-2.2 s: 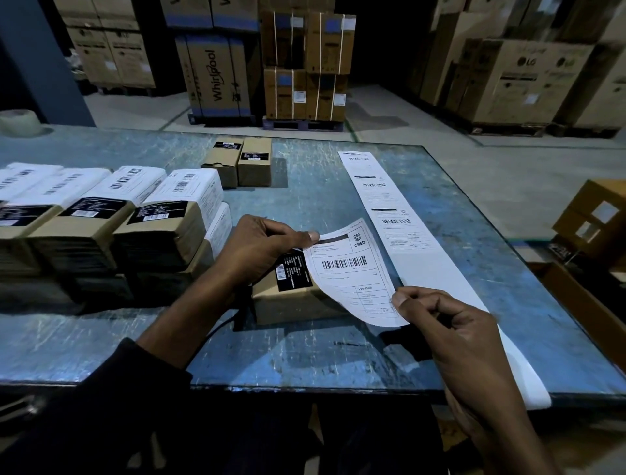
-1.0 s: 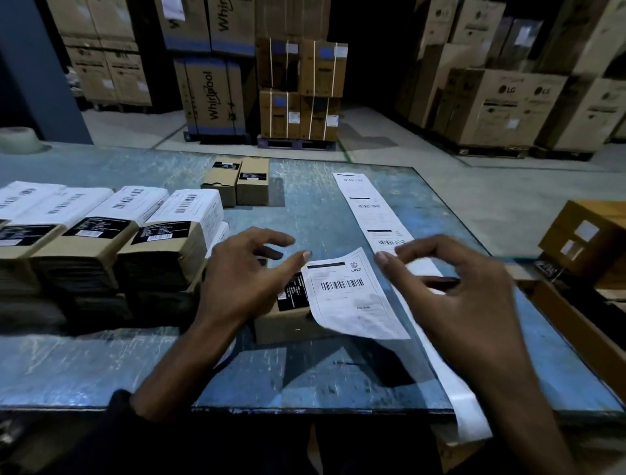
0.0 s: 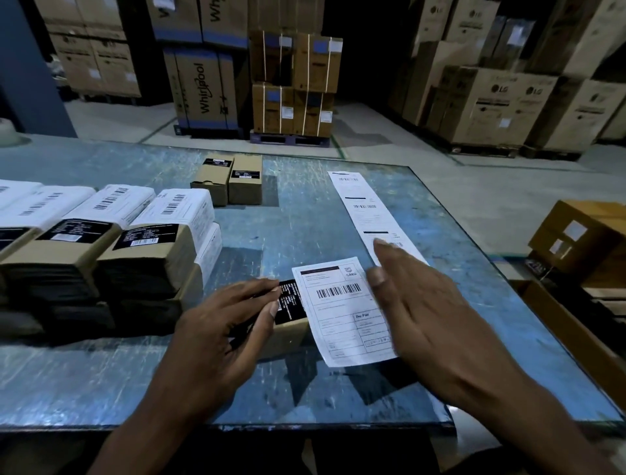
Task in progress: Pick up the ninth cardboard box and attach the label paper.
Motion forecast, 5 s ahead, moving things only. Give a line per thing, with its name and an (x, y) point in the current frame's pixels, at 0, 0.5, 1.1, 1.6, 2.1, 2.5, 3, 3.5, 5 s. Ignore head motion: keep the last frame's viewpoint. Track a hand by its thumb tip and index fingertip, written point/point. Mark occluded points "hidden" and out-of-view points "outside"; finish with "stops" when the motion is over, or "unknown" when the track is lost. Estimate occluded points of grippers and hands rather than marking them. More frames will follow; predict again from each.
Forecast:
small cardboard box with black sticker: (288, 318) (289, 318) (289, 316) (289, 314) (289, 315) (301, 258) (289, 175) (289, 183) (280, 192)
white barcode shipping label: (342, 311) (340, 313) (322, 311) (324, 311) (347, 311) (356, 265) (333, 206) (332, 205) (325, 223)
left hand: (270, 311)/(283, 290) (267, 311)/(280, 290) (268, 309)/(283, 289) (269, 306)/(282, 287) (303, 349)/(289, 288) (300, 296)/(287, 220) (335, 173)/(255, 132) (323, 188)/(257, 151) (293, 181)/(249, 160)
right hand: (374, 275)/(369, 233) (361, 310)/(350, 262) (334, 317)/(317, 274) (334, 296)/(317, 263) (369, 269)/(353, 268) (359, 236)/(347, 214) (338, 186)/(345, 174) (332, 176)/(358, 145) (343, 178)/(352, 155)

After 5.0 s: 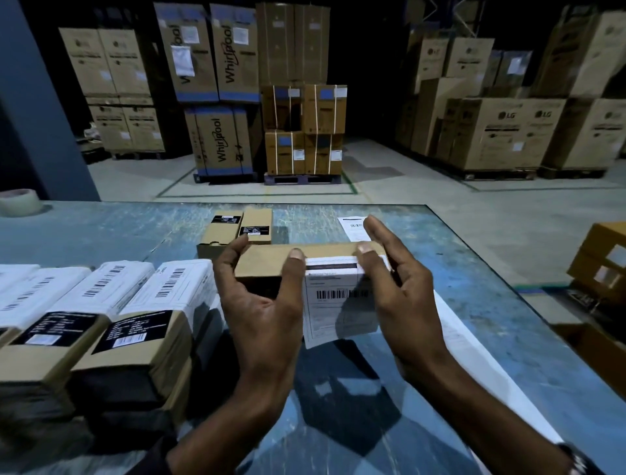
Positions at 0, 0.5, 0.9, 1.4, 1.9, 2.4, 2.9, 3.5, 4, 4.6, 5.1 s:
small cardboard box with black sticker: (286, 266) (284, 265) (293, 266) (343, 284) (360, 317) (347, 340) (348, 345) (348, 352) (352, 350) (354, 351) (356, 357)
white barcode shipping label: (340, 299) (341, 300) (348, 288) (391, 282) (379, 274) (365, 290) (371, 314) (370, 326) (371, 329) (369, 327) (374, 321)
left hand: (300, 253)/(250, 232) (299, 252)/(253, 235) (269, 227)/(254, 218) (339, 333)/(347, 247) (342, 345)/(347, 285) (349, 359)/(334, 324) (357, 377)/(356, 308) (356, 368)/(352, 307) (360, 372)/(355, 315) (357, 373)/(352, 313) (360, 336)/(356, 317)
right hand: (359, 246)/(366, 215) (369, 241)/(370, 218) (376, 244)/(365, 215) (399, 244)/(385, 259) (419, 233)/(384, 277) (397, 356)/(370, 328) (395, 360)/(358, 308) (390, 367)/(359, 330) (365, 306)/(356, 311) (370, 327)/(351, 313) (375, 342)/(355, 323)

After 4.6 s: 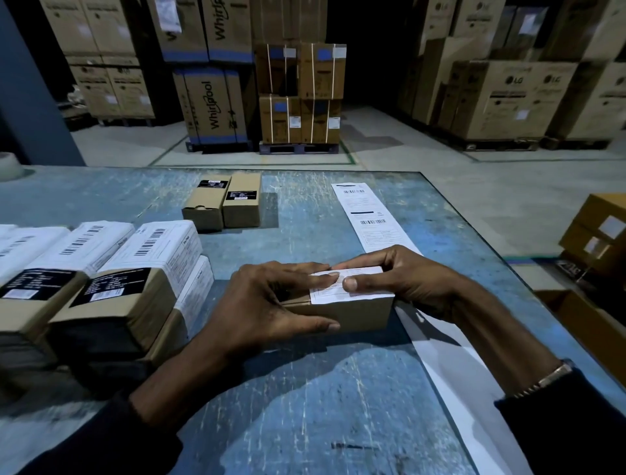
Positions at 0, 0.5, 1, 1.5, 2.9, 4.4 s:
small cardboard box with black sticker: (333, 308) (334, 313) (329, 316) (327, 308) (320, 307) (309, 314)
white barcode shipping label: (348, 285) (353, 279) (350, 285) (351, 284) (340, 278) (335, 279)
left hand: (334, 328)/(332, 272) (338, 292)/(336, 275) (333, 307)/(333, 273) (318, 311)/(330, 272) (323, 277)/(313, 271) (314, 285)/(311, 271)
right hand: (349, 285)/(333, 273) (353, 299)/(336, 282) (350, 309)/(335, 280) (374, 325)/(336, 281) (366, 254)/(339, 267) (330, 298)/(332, 278)

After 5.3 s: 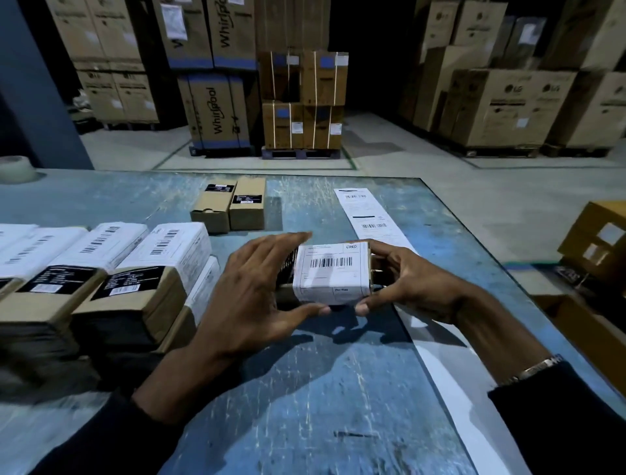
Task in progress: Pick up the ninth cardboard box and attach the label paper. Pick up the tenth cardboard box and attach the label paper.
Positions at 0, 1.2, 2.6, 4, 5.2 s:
small cardboard box with black sticker: (308, 276) (299, 289) (209, 311) (219, 316) (219, 316)
white barcode shipping label: (332, 271) (334, 285) (235, 265) (231, 280) (231, 280)
small cardboard box with black sticker: (214, 204) (214, 204) (214, 204) (220, 197) (361, 283)
left hand: (324, 307)/(305, 235) (330, 312)/(309, 253) (261, 304)/(260, 246) (224, 216)/(212, 205) (350, 335)/(352, 239)
right hand: (364, 316)/(338, 257) (348, 247)/(334, 259) (318, 299)/(317, 285) (318, 290)/(318, 283) (385, 250)/(365, 241)

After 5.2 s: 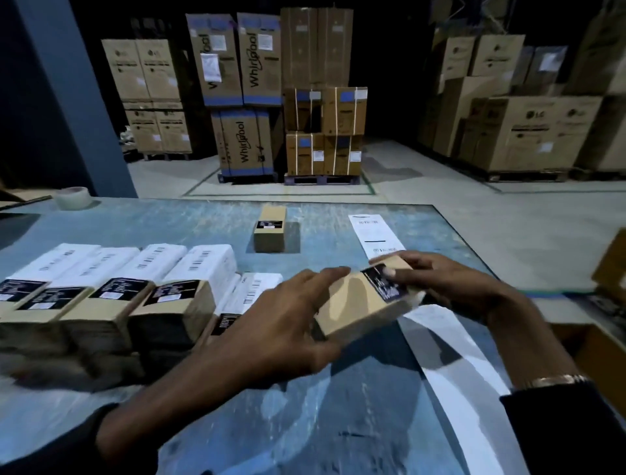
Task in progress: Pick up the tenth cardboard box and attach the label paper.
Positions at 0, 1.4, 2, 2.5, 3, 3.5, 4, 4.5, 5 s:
small cardboard box with black sticker: (364, 299) (373, 340) (337, 338) stops
white barcode shipping label: (415, 298) (415, 298) (415, 298) (445, 330) (449, 339) (450, 342) (469, 339) (461, 334) (452, 306)
long white label backing strip: (433, 333) (433, 333) (433, 333) (433, 333) (469, 380) (471, 402) (475, 387) (489, 392) (474, 367)
left hand: (351, 342)/(355, 260) (395, 363)/(375, 298) (438, 405)/(417, 370) (460, 396)/(448, 378) (459, 399)/(451, 344) (462, 408)/(434, 333) (461, 414)/(435, 334) (497, 407)/(491, 380) (505, 411)/(474, 404)
right hand: (386, 270)/(370, 262) (406, 271)/(407, 268) (417, 344)/(400, 311) (455, 371)/(450, 357) (461, 389)/(458, 371) (460, 373)/(456, 370) (474, 323)/(476, 328) (470, 308)/(468, 312) (460, 274)/(459, 281)

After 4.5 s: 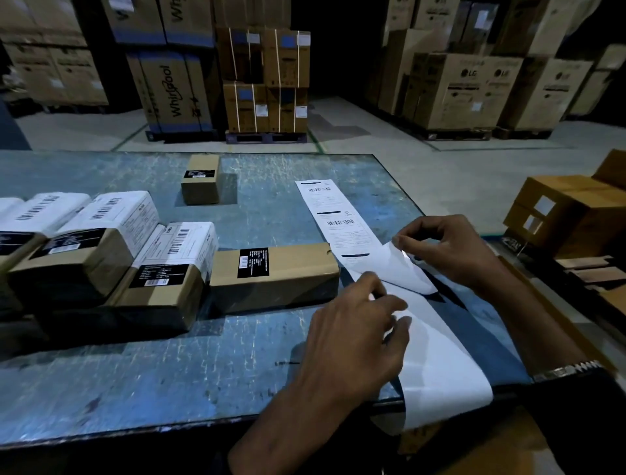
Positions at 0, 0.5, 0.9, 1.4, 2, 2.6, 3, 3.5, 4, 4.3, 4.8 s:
white barcode shipping label: (393, 267) (387, 245) (383, 222) (396, 160) (286, 244) (295, 248) (286, 252) (287, 226) (307, 256) (310, 262) (308, 270)
long white label backing strip: (409, 306) (398, 288) (388, 279) (399, 275) (368, 278) stops
left hand: (416, 318)/(412, 298) (423, 321)/(399, 322) (421, 323)/(402, 319) (412, 294)/(413, 284) (273, 218)/(236, 196) (258, 207)/(231, 187) (252, 209)/(222, 190) (282, 250)/(230, 189) (295, 296)/(267, 277) (288, 291)/(262, 285) (283, 297)/(261, 300)
right hand: (399, 240)/(397, 244) (392, 212)/(392, 219) (402, 186)/(402, 197) (410, 134)/(410, 141) (308, 260)/(309, 258) (316, 206)/(321, 182) (293, 232)/(293, 194) (320, 183)/(328, 193) (320, 203)/(323, 208) (328, 221)/(324, 220) (319, 232)/(318, 237)

